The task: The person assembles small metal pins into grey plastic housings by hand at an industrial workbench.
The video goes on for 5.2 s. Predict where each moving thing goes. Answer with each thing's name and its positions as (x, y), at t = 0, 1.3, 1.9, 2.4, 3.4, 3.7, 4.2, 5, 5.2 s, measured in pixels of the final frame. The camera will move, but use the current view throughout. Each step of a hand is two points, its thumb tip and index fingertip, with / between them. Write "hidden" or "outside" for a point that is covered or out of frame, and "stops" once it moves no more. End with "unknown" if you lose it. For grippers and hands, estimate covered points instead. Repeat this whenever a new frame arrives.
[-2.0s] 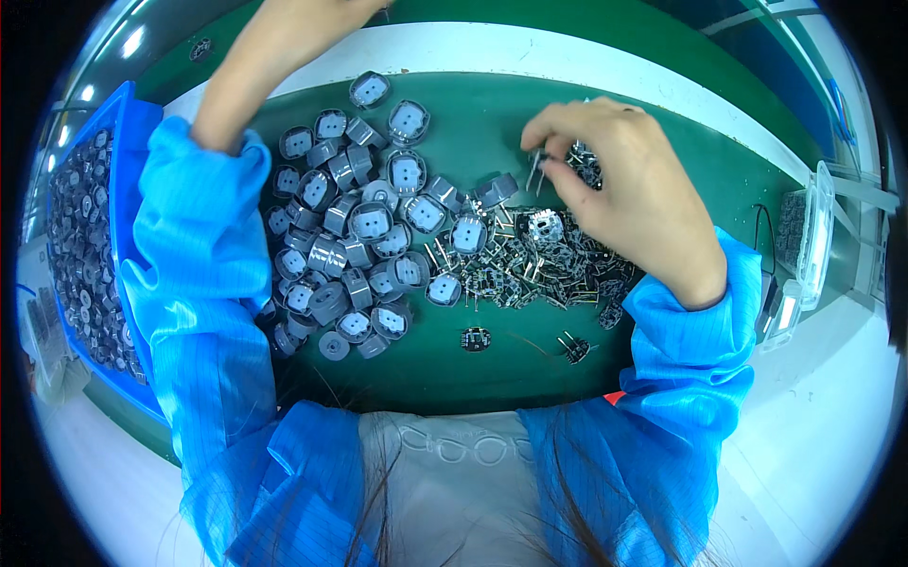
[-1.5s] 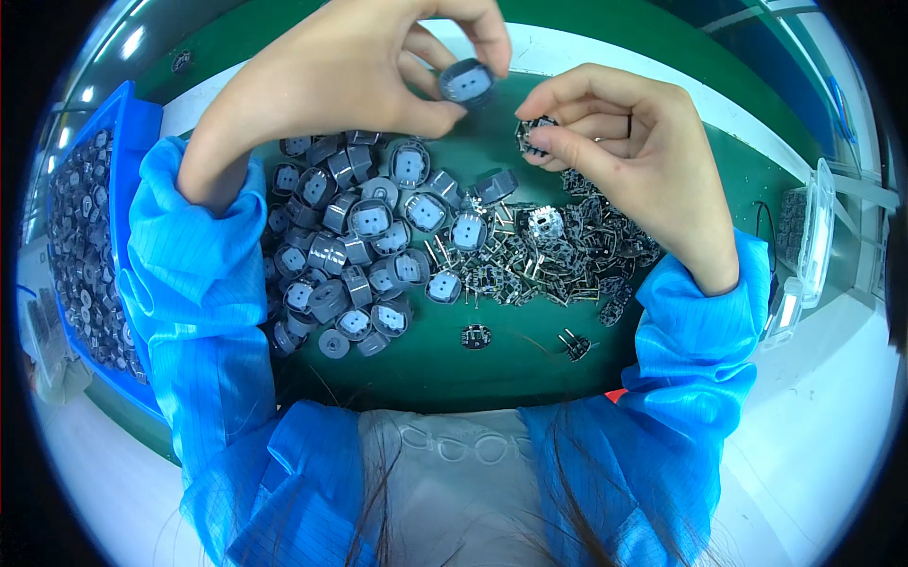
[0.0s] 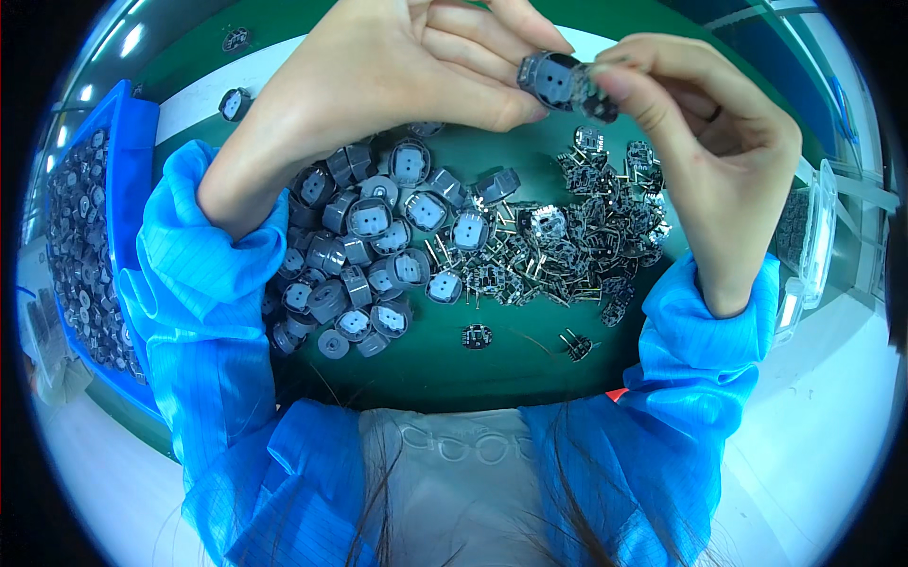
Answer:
grey plastic housing: (550, 79) (407, 0) (338, 10) stops
small circuit board with metal pins: (596, 94) hidden (338, 8) (338, 8) (338, 8) (338, 8) (338, 8) hidden hidden
grey plastic housing: hidden (423, 118) (461, 131) (475, 129) (535, 109) (536, 85) (391, 3) (321, 6) (321, 6)
small circuit board with metal pins: hidden (583, 137) (588, 128) (595, 122) (550, 111) (543, 77) (436, 30) (321, 6) (321, 6)
grey plastic housing: hidden hidden (440, 166) (440, 166) (440, 166) (440, 166) (440, 166) (461, 114) (490, 81)
small circuit board with metal pins: hidden hidden hidden hidden hidden hidden (568, 163) (545, 107) (564, 88)
left hand: (520, 126)/(541, 69) outside (436, 151)/(476, 111) (469, 140)/(506, 83) (512, 139)/(526, 89) (524, 96)/(527, 55) outside (431, 145)/(486, 125) (476, 120)/(525, 91)
right hand: (607, 86)/(606, 57) (600, 125)/(610, 109) (583, 104)/(584, 102) (597, 128)/(585, 112) (564, 95)/(567, 73) (563, 70)/(569, 2) (578, 151)/(581, 122) (557, 131)/(554, 96) (573, 89)/(580, 57)

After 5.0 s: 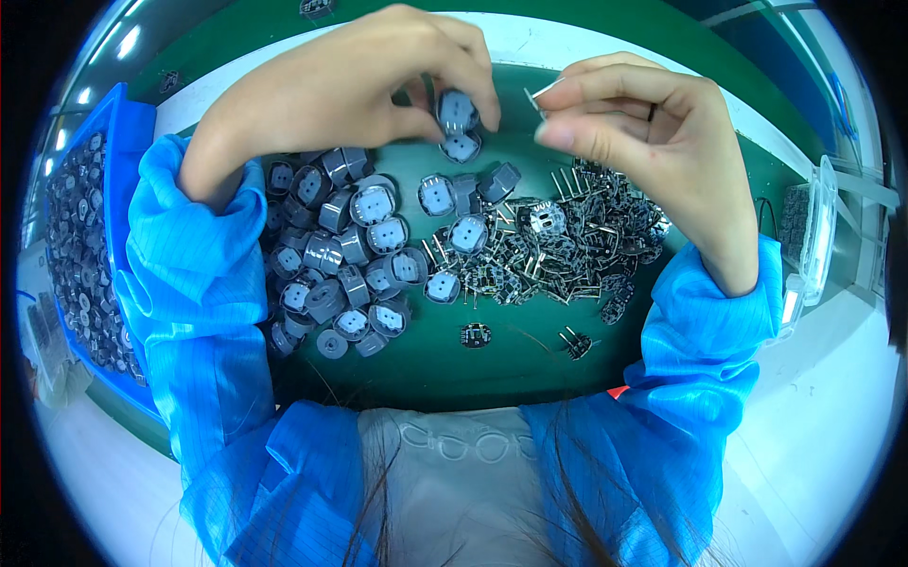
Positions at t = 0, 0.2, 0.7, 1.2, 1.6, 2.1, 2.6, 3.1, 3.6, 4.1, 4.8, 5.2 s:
grey plastic housing: (457, 111) (485, 77) (473, 45) (508, 81) (542, 99) (550, 101) (565, 98) (557, 107) (534, 74) (531, 83) outside outside
small circuit board with metal pins: (541, 102) (559, 84) (561, 89) (559, 100) (568, 107) (578, 105) (584, 102) (564, 113) (541, 87) (532, 82) outside outside
grey plastic housing: (461, 145) (461, 145) (461, 145) (461, 145) (461, 145) (461, 145) (461, 145) (461, 145) (461, 145) (461, 145) (467, 137) (514, 99)
small circuit board with metal pins: hidden hidden hidden hidden hidden hidden hidden hidden hidden hidden (570, 123) (533, 106)
left hand: (427, 142)/(481, 121) (471, 117)/(521, 86) (477, 79)/(514, 26) (508, 116)/(519, 52) (494, 127)/(529, 55) (518, 140)/(540, 71) (530, 136)/(546, 73) (525, 121)/(541, 77) (512, 103)/(529, 50) (500, 74)/(524, 35) (446, 161)/(496, 128) (496, 131)/(512, 72)
right hand: (553, 126)/(549, 91) (569, 84)/(576, 51) (555, 90)/(560, 39) (581, 91)/(572, 70) (581, 85)/(586, 54) (571, 83)/(591, 60) (588, 86)/(602, 56) (569, 99)/(564, 73) (543, 94)/(534, 53) (549, 97)/(534, 51) (570, 113)/(563, 97) (539, 90)/(546, 63)

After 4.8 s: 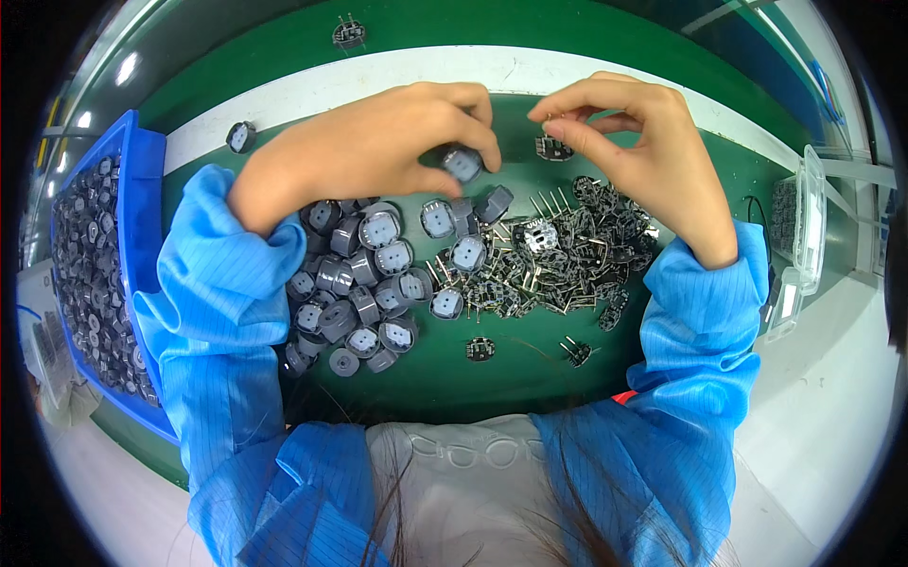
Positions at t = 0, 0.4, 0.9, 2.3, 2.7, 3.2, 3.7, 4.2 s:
grey plastic housing: (461, 163) (500, 126) (518, 117) (185, 102) stops
small circuit board with metal pins: (553, 145) (517, 132) (521, 119) (336, 26) stops
grey plastic housing: hidden hidden hidden (374, 132) (467, 157) (482, 144) (506, 130) (510, 135)
small circuit board with metal pins: hidden hidden hidden hidden (553, 213) (524, 153) (521, 130) (520, 136)
left hand: (443, 186)/(488, 153) (487, 156)/(498, 101) (508, 123)/(519, 94) (367, 104)/(373, 66) (457, 158)/(476, 132) (451, 173)/(498, 133) (487, 159)/(505, 102) (493, 160)/(508, 114)
right hand: (554, 134)/(547, 120) (522, 116)/(527, 92) (549, 116)/(548, 99) (559, 210)/(552, 186) (561, 200)/(558, 192) (528, 143)/(522, 122) (530, 111)/(529, 92) (535, 116)/(537, 101)

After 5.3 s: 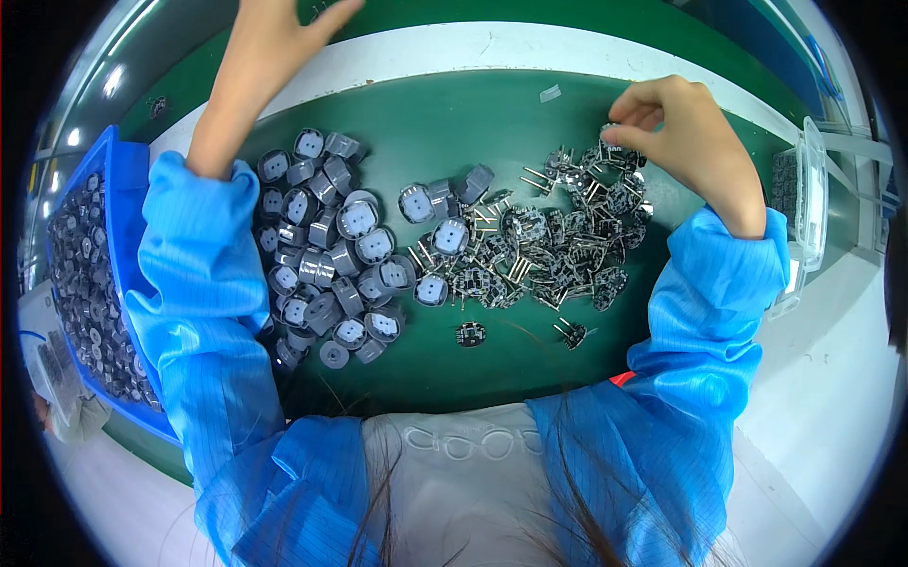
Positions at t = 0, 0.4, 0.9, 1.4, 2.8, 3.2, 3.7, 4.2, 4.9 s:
grey plastic housing: (339, 45) (296, 33) (296, 33) (296, 33) (296, 33) (296, 33) hidden hidden hidden
small circuit board with metal pins: (346, 44) (296, 31) (296, 31) (296, 31) (296, 31) hidden hidden hidden hidden
grey plastic housing: (475, 184) (478, 188) (447, 117) (465, 110) (491, 102) (497, 103) (496, 118) (491, 158) (489, 144)
small circuit board with metal pins: (613, 137) (574, 120) (519, 111) (515, 145) (497, 109) (504, 107) (510, 119) (505, 159) (495, 144)
left hand: (363, 2)/outside (474, 235)/(498, 188) (414, 122)/(439, 80) (442, 125)/(485, 96) (465, 119)/(480, 75) (483, 141)/(498, 72) (494, 147)/(512, 82) (503, 200)/(519, 109) (477, 204)/(508, 101)
right hand: (612, 135)/(620, 118) (575, 127)/(592, 116) (528, 126)/(532, 103) (525, 127)/(497, 69) (502, 121)/(491, 50) (529, 87)/(527, 65) (501, 124)/(488, 86) (503, 155)/(488, 120) (509, 146)/(491, 115)

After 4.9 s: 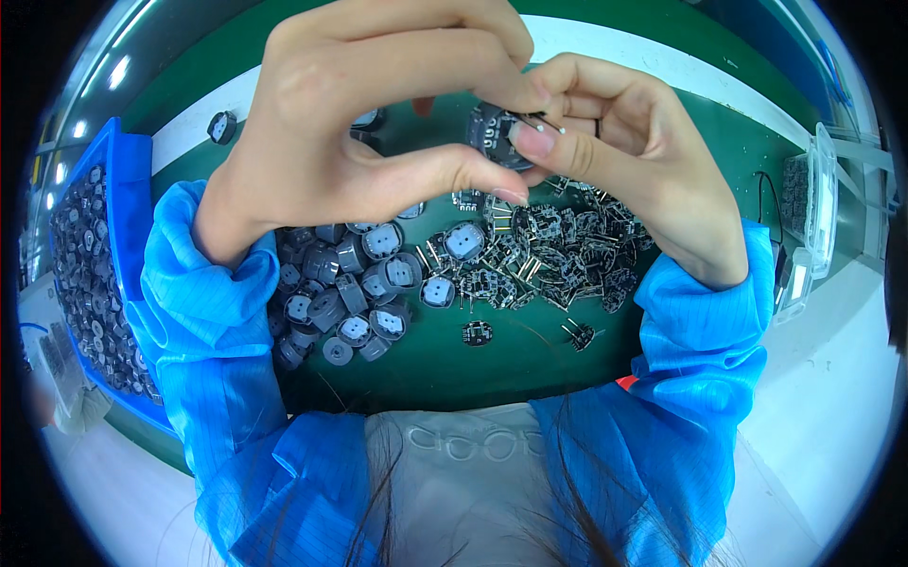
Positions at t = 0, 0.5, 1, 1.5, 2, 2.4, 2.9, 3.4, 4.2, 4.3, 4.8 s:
grey plastic housing: (498, 137) (481, 46) (269, 23) (179, 42) (179, 42) (179, 42) (179, 42) (179, 42) (179, 42) (179, 42) hidden
small circuit board with metal pins: (505, 137) (485, 46) (269, 21) (178, 40) (178, 40) (178, 40) (178, 40) (178, 40) (178, 40) hidden hidden
grey plastic housing: hidden hidden hidden hidden hidden (481, 54) (493, 7) (493, 12) outside outside (154, 51)
small circuit board with metal pins: hidden hidden hidden (533, 206) (543, 105) (537, 26) outside (510, 11) outside outside (154, 49)
small circuit board with metal pins: hidden hidden hidden hidden hidden hidden hidden hidden (575, 170) (576, 168) (572, 73)
left hand: (484, 200)/(518, 93) (442, 87)/(466, 26) (228, 84)/(235, 38) (433, 128)/(465, 87) (483, 62)/(460, 50) (478, 97)/(507, 62) (505, 96)/(507, 35) (501, 108)/(509, 51) outside outside (497, 103)/(532, 89)
right hand: (519, 140)/(500, 107) (518, 105)/(520, 72) (556, 182)/(558, 157) (557, 198)/(554, 183) (527, 107)/(536, 97) (539, 52)/(544, 47) (533, 39)/(540, 18) (539, 56)/(540, 33) (579, 107)/(583, 84) (575, 180)/(593, 166) (579, 97)/(595, 91)

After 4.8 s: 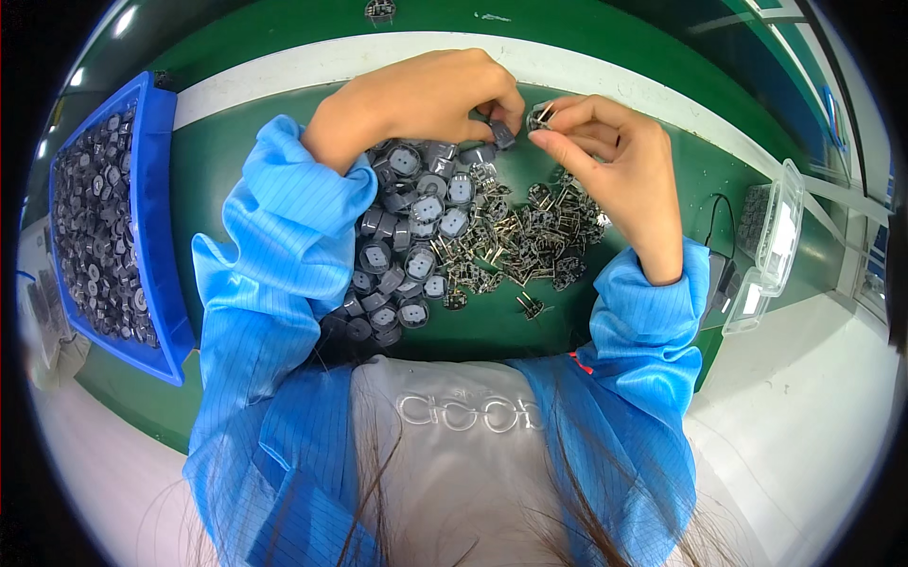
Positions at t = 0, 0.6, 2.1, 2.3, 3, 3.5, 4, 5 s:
grey plastic housing: (501, 133) (558, 76) (552, 77) (538, 54) (375, 7) stops
small circuit board with metal pins: (539, 118) (584, 87) (559, 85) (541, 63) (375, 7) stops
grey plastic housing: hidden hidden hidden (457, 126) (479, 104) (496, 90) (550, 75) (554, 99)
small circuit board with metal pins: hidden hidden hidden hidden (515, 121) (559, 80) (558, 81) (566, 103)
left hand: (486, 128)/(513, 120) (545, 106)/(578, 76) (546, 96)/(565, 63) (529, 62)/(545, 43) (469, 120)/(477, 78) (492, 107)/(523, 74) (554, 100)/(566, 64) (541, 116)/(548, 82)
right hand: (543, 133)/(556, 129) (590, 90)/(597, 71) (557, 87)/(554, 57) (537, 68)/(548, 35) (525, 111)/(532, 100) (566, 79)/(574, 60) (567, 76)/(577, 60) (578, 88)/(587, 76)

